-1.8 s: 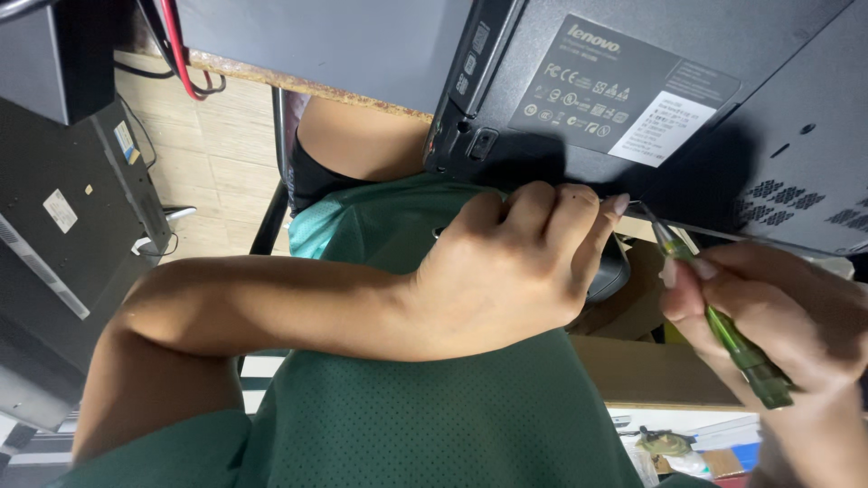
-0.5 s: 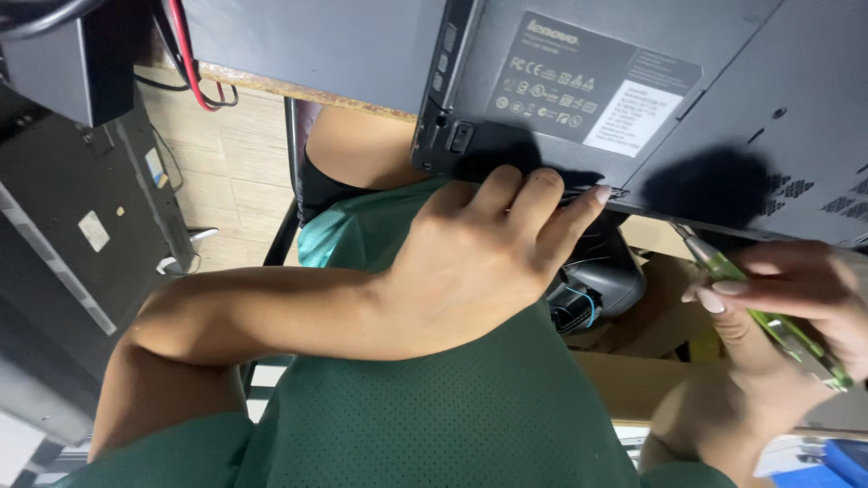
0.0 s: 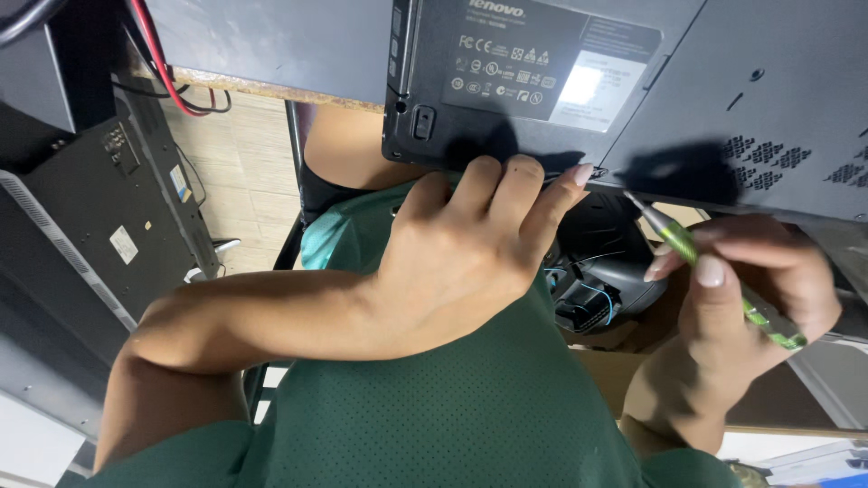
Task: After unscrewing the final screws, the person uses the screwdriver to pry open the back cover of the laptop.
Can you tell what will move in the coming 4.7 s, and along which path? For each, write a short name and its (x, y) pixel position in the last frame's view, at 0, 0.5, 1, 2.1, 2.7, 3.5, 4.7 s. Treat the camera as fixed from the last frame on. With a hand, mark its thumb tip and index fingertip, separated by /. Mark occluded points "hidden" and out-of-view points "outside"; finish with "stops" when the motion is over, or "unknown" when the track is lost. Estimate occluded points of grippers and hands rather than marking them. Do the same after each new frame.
green precision screwdriver: (711, 268) (706, 258) (700, 264) (675, 277) (685, 275) (707, 265) (666, 273)
left hand: (562, 196)/(582, 157) (548, 192)/(593, 158) (566, 182)/(590, 157) (565, 182)/(554, 170) (557, 183)/(563, 162) (548, 183)/(569, 162) (545, 183)/(567, 156)
right hand: (702, 252)/(704, 241) (698, 210)/(679, 257) (674, 202)/(654, 262) (642, 246)/(706, 291) (612, 234)/(698, 304) (641, 229)/(697, 216) (631, 240)/(660, 293)

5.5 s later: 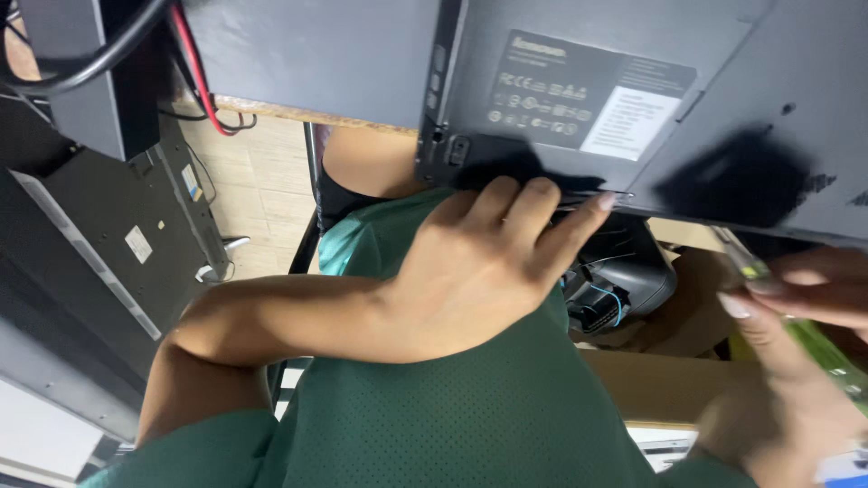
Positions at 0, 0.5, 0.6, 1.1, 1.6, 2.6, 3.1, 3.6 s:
green precision screwdriver: (797, 323) (726, 318) (730, 319) (743, 311) (748, 308) (744, 282) (720, 298) (726, 294)
metal tweezers: (567, 203) (561, 209) (561, 210) (544, 212) (539, 216) (544, 220) (550, 217) (540, 217)
left hand: (538, 218)/(607, 199) (542, 216)/(613, 200) (538, 218)/(615, 198) (545, 231)/(612, 202) (541, 229)/(610, 204) (537, 219)/(615, 208) (519, 226)/(604, 208) (519, 226)/(580, 209)
right hand: (735, 281)/(763, 286) (685, 300)/(705, 298) (687, 301)/(708, 301) (708, 296)/(720, 289) (721, 291)/(725, 287) (686, 259)/(717, 242) (670, 257)/(694, 243) (671, 226)/(710, 282)

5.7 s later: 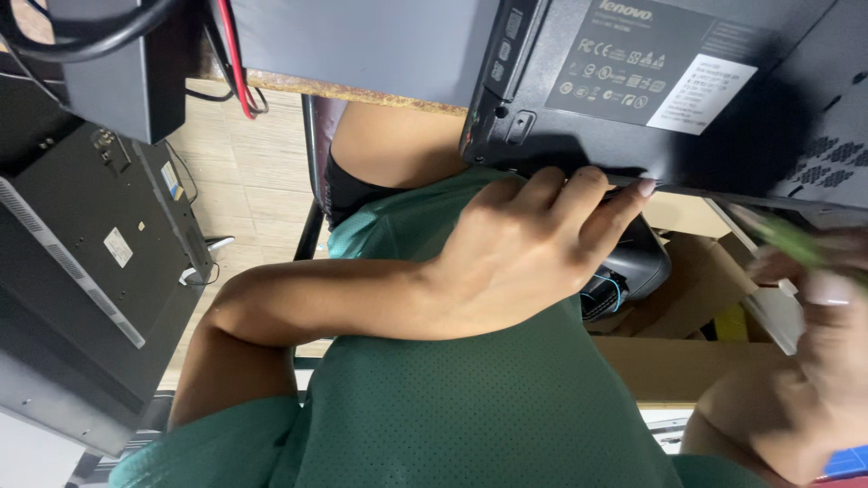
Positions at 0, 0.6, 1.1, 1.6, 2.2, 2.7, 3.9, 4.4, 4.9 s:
green precision screwdriver: (800, 247) (813, 215) (807, 207) (821, 236) (844, 284) (764, 226) hidden (819, 287) (811, 265)
metal tweezers: hidden (821, 49) (747, 64) (691, 75) stops
left hand: (577, 207)/(647, 182) (799, 87)/(775, 89) (800, 173)/outside (854, 290)/outside outside (811, 268)/(847, 263) outside (838, 370)/outside outside
right hand: (821, 268)/(767, 271) (836, 232)/(816, 199) (779, 205)/(798, 178) (751, 219)/(733, 216) (785, 201)/(791, 218) (718, 173)/(718, 167) (766, 272)/(757, 251) (773, 294)/(774, 243) (745, 299)/(785, 265)

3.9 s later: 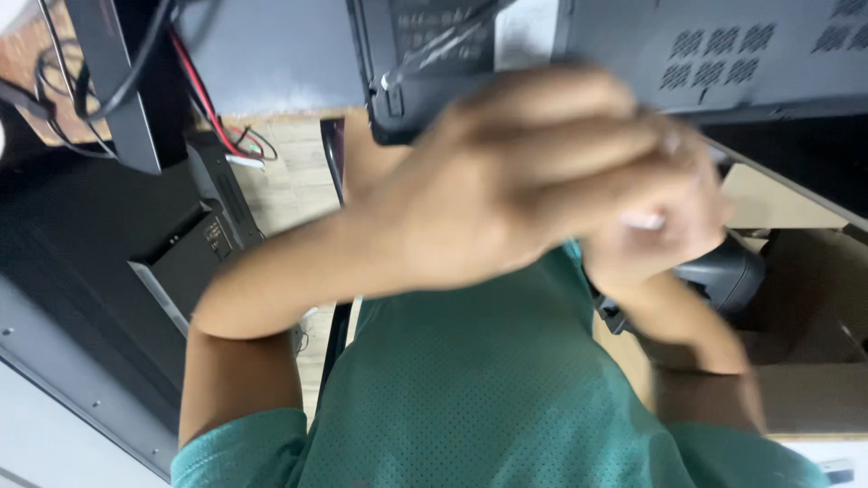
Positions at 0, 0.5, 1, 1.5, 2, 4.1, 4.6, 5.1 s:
green precision screwdriver: hidden (613, 150) (603, 133) (606, 116) (598, 187) (589, 234) (600, 198) (594, 207)
left hand: (671, 180)/(665, 178) (642, 216)/(671, 186) (660, 194)/(667, 155) (627, 155)/(633, 149) (521, 280)/(509, 303) (549, 353)/(555, 334) (545, 289)/(519, 283) (540, 274)/(566, 272)
right hand: (583, 156)/(600, 149) (587, 171)/(581, 129) (574, 186)/(587, 142) (601, 150)/(577, 139) (532, 160)/(605, 180) (570, 249)/(595, 242) (565, 184)/(606, 198) (610, 238)/(626, 229)

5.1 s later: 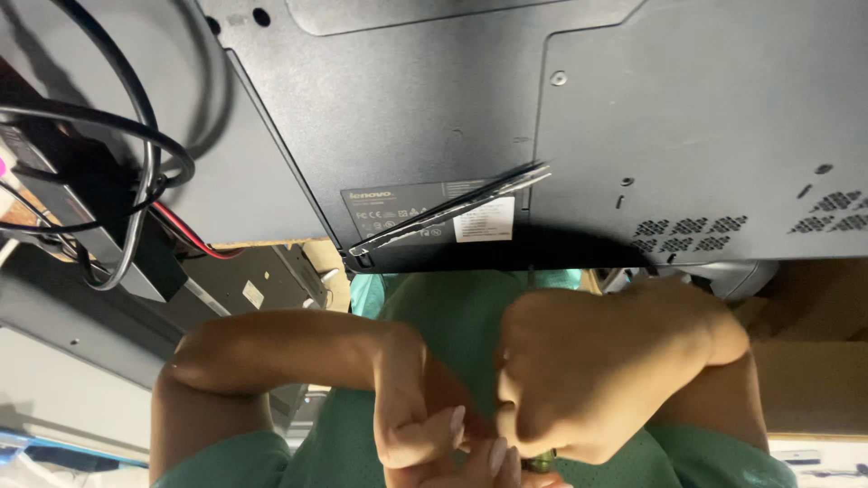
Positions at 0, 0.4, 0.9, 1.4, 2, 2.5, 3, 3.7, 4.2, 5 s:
left hand: (482, 439)/(502, 447) (468, 438)/(470, 422) (463, 444)/(462, 430) (477, 444)/(464, 427) (451, 452)/(462, 437) (460, 423)/(441, 419) (455, 447)/(453, 432) (469, 421)/(458, 421) (484, 466)/(467, 431) (446, 422)/(438, 422)
right hand: (540, 424)/(556, 415) (520, 475)/(514, 444) (522, 445)/(541, 434) (529, 441)/(508, 437) (512, 427)/(542, 423) (506, 405)/(540, 416) (477, 428)/(521, 418) (489, 383)/(535, 403) (516, 423)/(544, 415) (504, 389)/(542, 417)

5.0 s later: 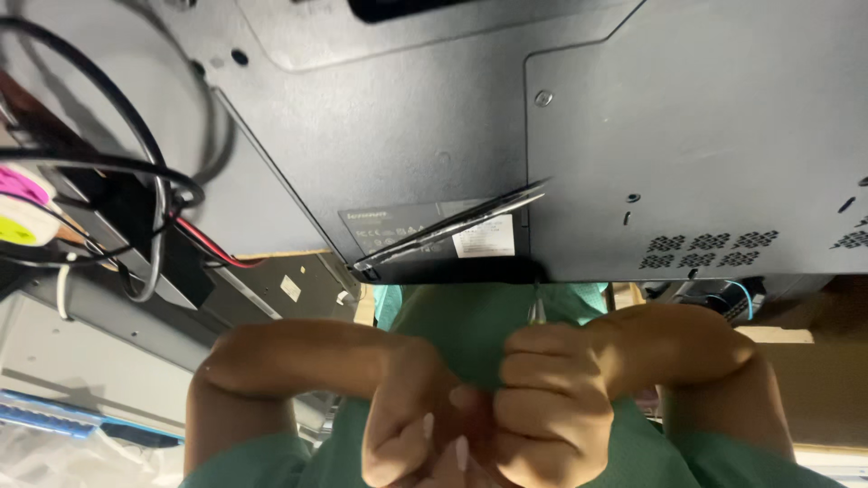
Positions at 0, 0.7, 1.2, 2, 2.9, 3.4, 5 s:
green precision screwdriver: (534, 389) (522, 393) (522, 382) (509, 406) (518, 398) (512, 401) (541, 428)
left hand: (456, 430)/(449, 429) (462, 457)/(443, 431) (439, 427)/(433, 415) (447, 474)/(435, 450) (432, 425)/(444, 441) outside/(463, 452) outside
right hand: (494, 416)/(538, 442) (484, 398)/(518, 408) (493, 444)/(505, 446) (467, 425)/(507, 424) outside/(507, 449) (480, 434)/(500, 450) (504, 407)/(520, 420)

